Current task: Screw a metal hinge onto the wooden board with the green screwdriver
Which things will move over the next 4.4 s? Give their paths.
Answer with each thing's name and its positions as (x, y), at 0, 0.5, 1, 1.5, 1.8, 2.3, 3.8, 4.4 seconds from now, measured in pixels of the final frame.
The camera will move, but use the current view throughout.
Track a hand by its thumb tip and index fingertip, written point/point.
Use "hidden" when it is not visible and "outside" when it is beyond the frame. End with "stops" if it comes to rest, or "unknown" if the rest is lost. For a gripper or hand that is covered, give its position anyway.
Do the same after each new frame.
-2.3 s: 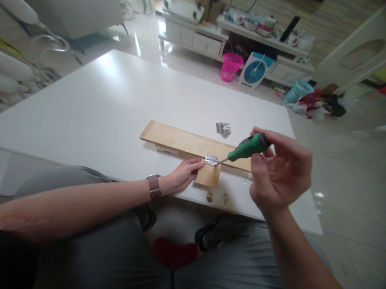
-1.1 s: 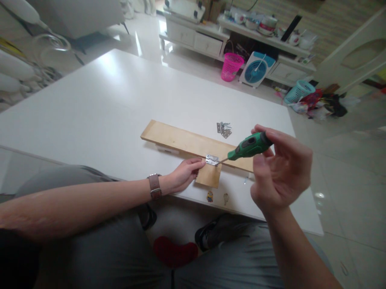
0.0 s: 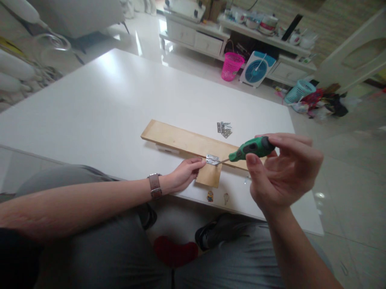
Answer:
right hand: (243, 156)/(272, 138) (247, 156)/(273, 137) (253, 156)/(271, 136) (252, 157)/(273, 136) (247, 156)/(271, 138) (246, 158)/(270, 137) (251, 160)/(270, 139) (247, 159)/(278, 142)

